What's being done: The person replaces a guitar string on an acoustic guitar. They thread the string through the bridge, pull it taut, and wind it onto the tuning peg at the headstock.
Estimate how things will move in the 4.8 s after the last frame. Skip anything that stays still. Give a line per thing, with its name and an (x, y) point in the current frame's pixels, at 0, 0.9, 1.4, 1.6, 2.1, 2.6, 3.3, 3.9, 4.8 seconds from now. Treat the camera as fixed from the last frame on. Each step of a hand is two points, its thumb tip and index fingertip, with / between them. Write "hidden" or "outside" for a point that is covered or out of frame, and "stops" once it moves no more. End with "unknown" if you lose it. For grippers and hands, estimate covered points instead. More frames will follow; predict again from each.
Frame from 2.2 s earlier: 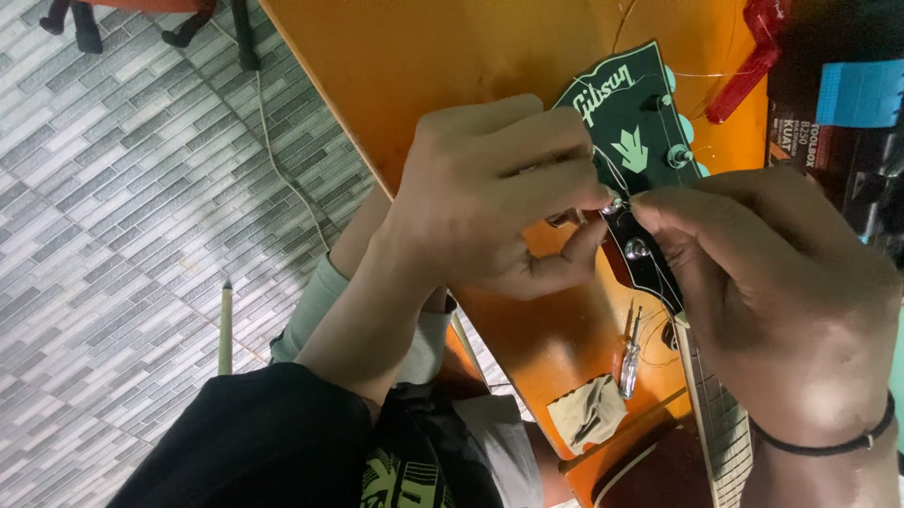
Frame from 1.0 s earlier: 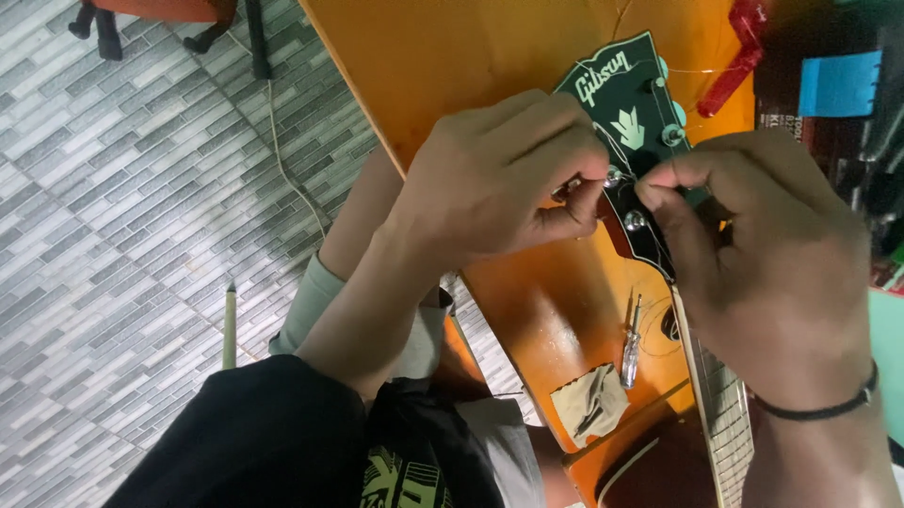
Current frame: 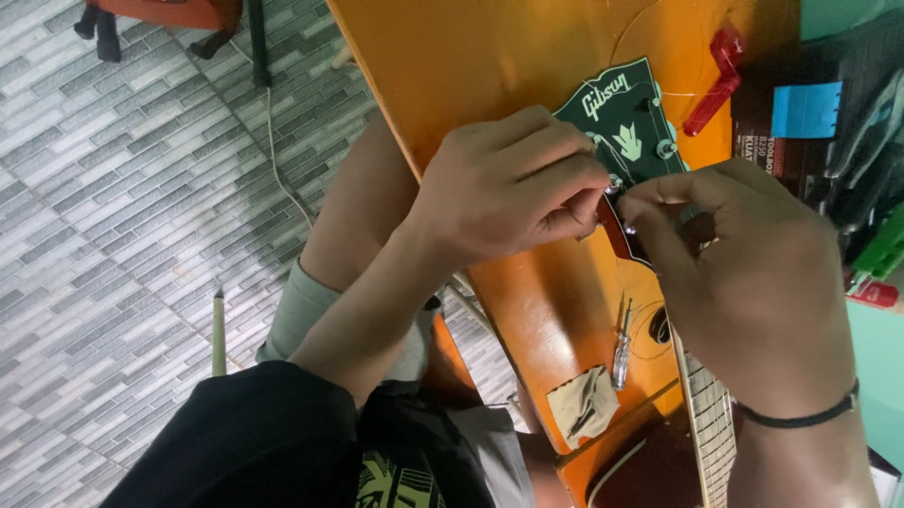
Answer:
thin metal guitar string: (621, 195) (618, 187) (654, 212) (651, 215) (641, 197) (637, 195) (630, 191) (623, 182) (624, 181)
left hand: (573, 155)/(577, 187) (596, 172)/(583, 183) (586, 170)/(576, 201) (588, 170)/(575, 209) (596, 185)/(578, 210) (598, 183)/(577, 201) (602, 187)/(583, 210) (596, 174)/(577, 200) (599, 180)/(579, 193)
right hand: (635, 207)/(644, 195) (641, 199)/(636, 197) (673, 239)/(677, 216) (661, 225)/(663, 227) (652, 206)/(668, 216) (653, 206)/(669, 214) (633, 208)/(638, 210) (648, 201)/(643, 195) (654, 200)/(646, 192)

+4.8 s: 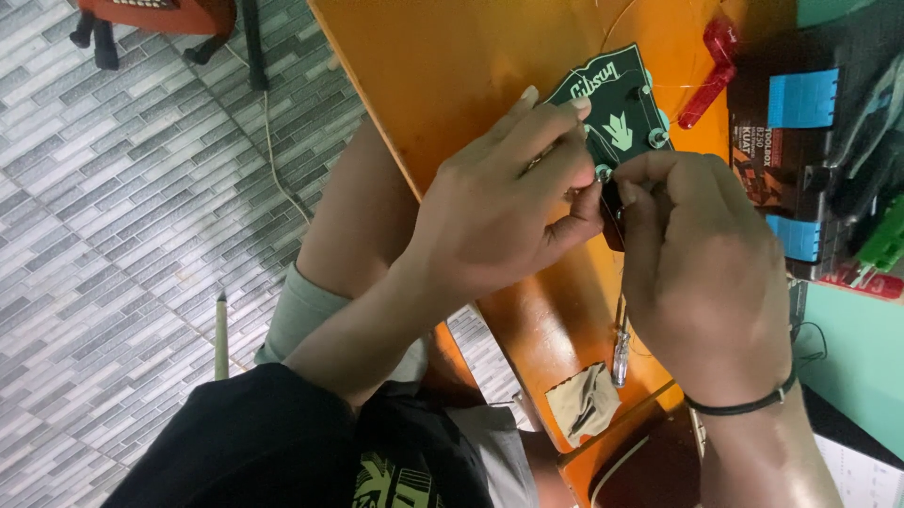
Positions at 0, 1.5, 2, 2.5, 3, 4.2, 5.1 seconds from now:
thin metal guitar string: (614, 175) (642, 210) (631, 206) (630, 206) (628, 204) (624, 203) (644, 205)
left hand: (589, 174)/(567, 189) (576, 159)/(567, 177) (571, 161)/(559, 186) (571, 161)/(551, 189) (559, 153)/(547, 188) (569, 160)/(558, 181) (582, 164)/(566, 173)
right hand: (646, 194)/(638, 186) (562, 250)/(541, 239) (663, 304)/(666, 328) (651, 327)/(666, 339) (655, 348)/(673, 377) (700, 359)/(708, 371) (533, 216)/(509, 222)

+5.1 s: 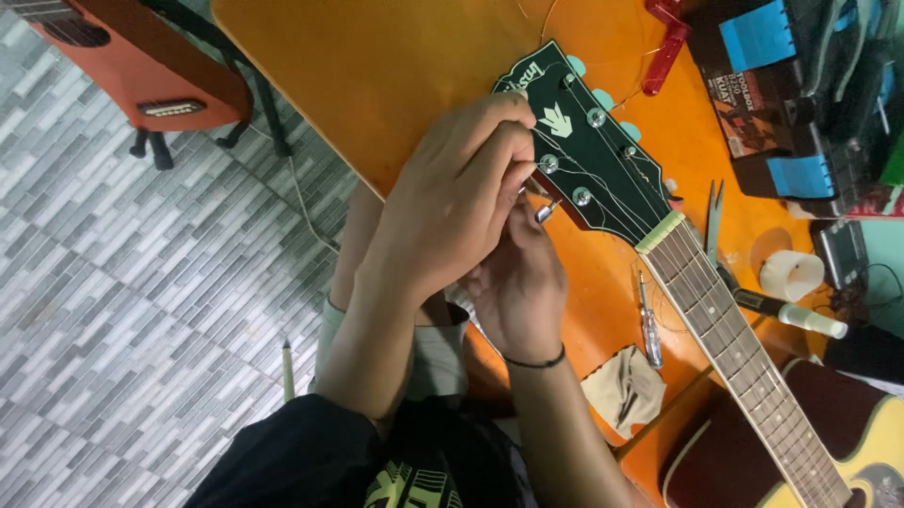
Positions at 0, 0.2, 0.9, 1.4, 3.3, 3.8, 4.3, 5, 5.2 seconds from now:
thin metal guitar string: (593, 179) (593, 184) (587, 173) (593, 177) (568, 166) (571, 169) (574, 168) (581, 182) (582, 182)
left hand: (524, 156)/(518, 167) (523, 153)/(516, 173) (515, 146)/(514, 165) (527, 154)/(525, 172) (509, 143)/(510, 160) (504, 143)/(503, 170) (513, 149)/(512, 164) (514, 168)/(501, 182) (514, 176)/(502, 183)
right hand: (511, 212)/(491, 222) (521, 198)/(484, 171) (523, 202)/(491, 170) (517, 202)/(479, 163) (472, 217)/(494, 191) (512, 206)/(486, 178) (518, 199)/(491, 193) (605, 187)/(624, 185) (599, 186)/(607, 191)

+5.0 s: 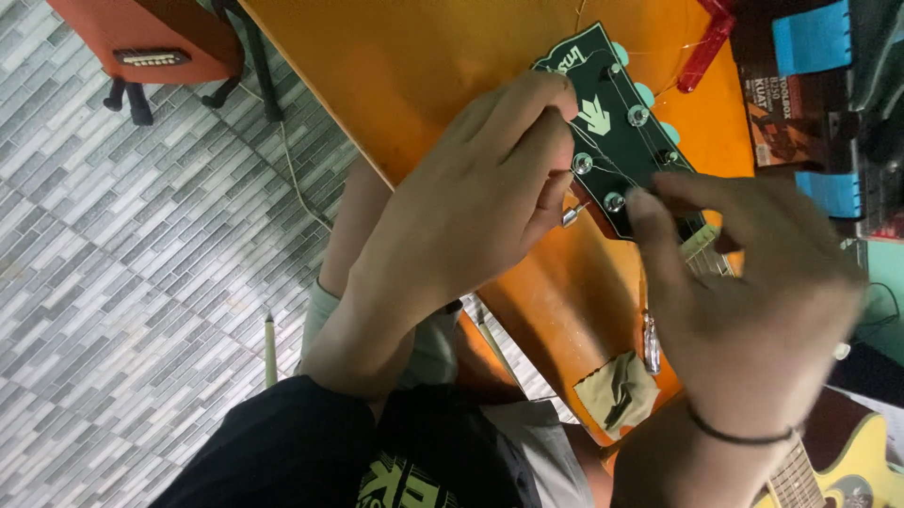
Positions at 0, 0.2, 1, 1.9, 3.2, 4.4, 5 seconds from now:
left hand: (558, 160)/(543, 175) (553, 168)/(545, 177) (581, 171)/(561, 180) (568, 165)/(558, 160) (572, 153)/(565, 54) (578, 161)/(541, 91) (578, 158)/(519, 105)
right hand: (647, 188)/(668, 187) (640, 185)/(649, 192) (654, 178)/(655, 190) (540, 215)/(519, 219) (541, 195)/(555, 197) (554, 194)/(555, 190) (538, 199)/(548, 195)

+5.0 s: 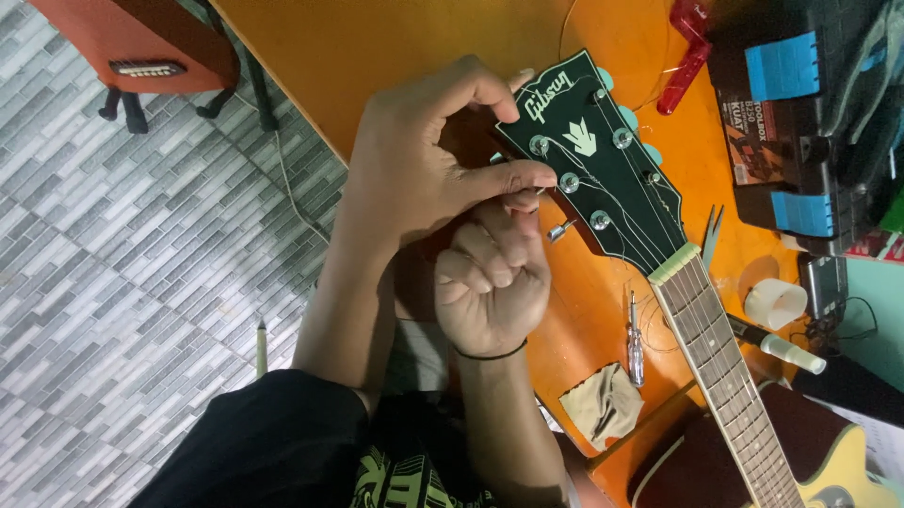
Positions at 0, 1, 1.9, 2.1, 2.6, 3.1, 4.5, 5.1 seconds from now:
left hand: (555, 178)/(499, 128) (555, 180)/(488, 142) (559, 182)/(541, 68) (565, 185)/(542, 60) (564, 179)/(544, 55) (569, 183)/(546, 54) (563, 183)/(536, 56) (562, 182)/(533, 52)
right hand: (521, 213)/(530, 210) (538, 211)/(535, 207) (522, 221)/(548, 225) (527, 220)/(545, 221) (537, 211)/(511, 213) (533, 216)/(542, 217) (527, 216)/(537, 226) (525, 209)/(518, 214)

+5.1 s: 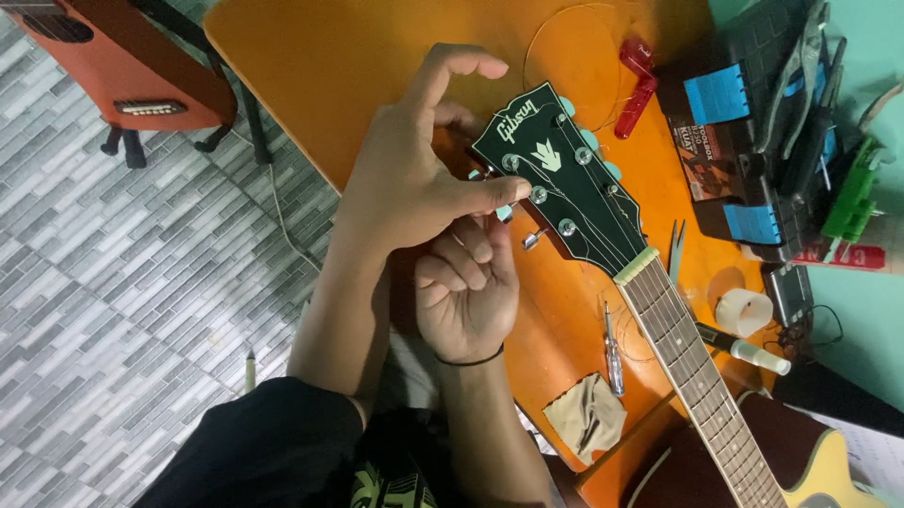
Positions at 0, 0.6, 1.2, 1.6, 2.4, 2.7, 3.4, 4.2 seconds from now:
left hand: (526, 189)/(494, 79) (530, 189)/(494, 82) (528, 183)/(497, 75) (530, 185)/(498, 75) (516, 151)/(515, 92) (499, 122)/(515, 95) stops
right hand: (500, 220)/(492, 222) (498, 230)/(517, 234) (512, 218)/(482, 227) (512, 212)/(476, 225) (511, 216)/(499, 216) (511, 222)/(490, 212) (514, 215)/(484, 214) (513, 223)/(501, 209)

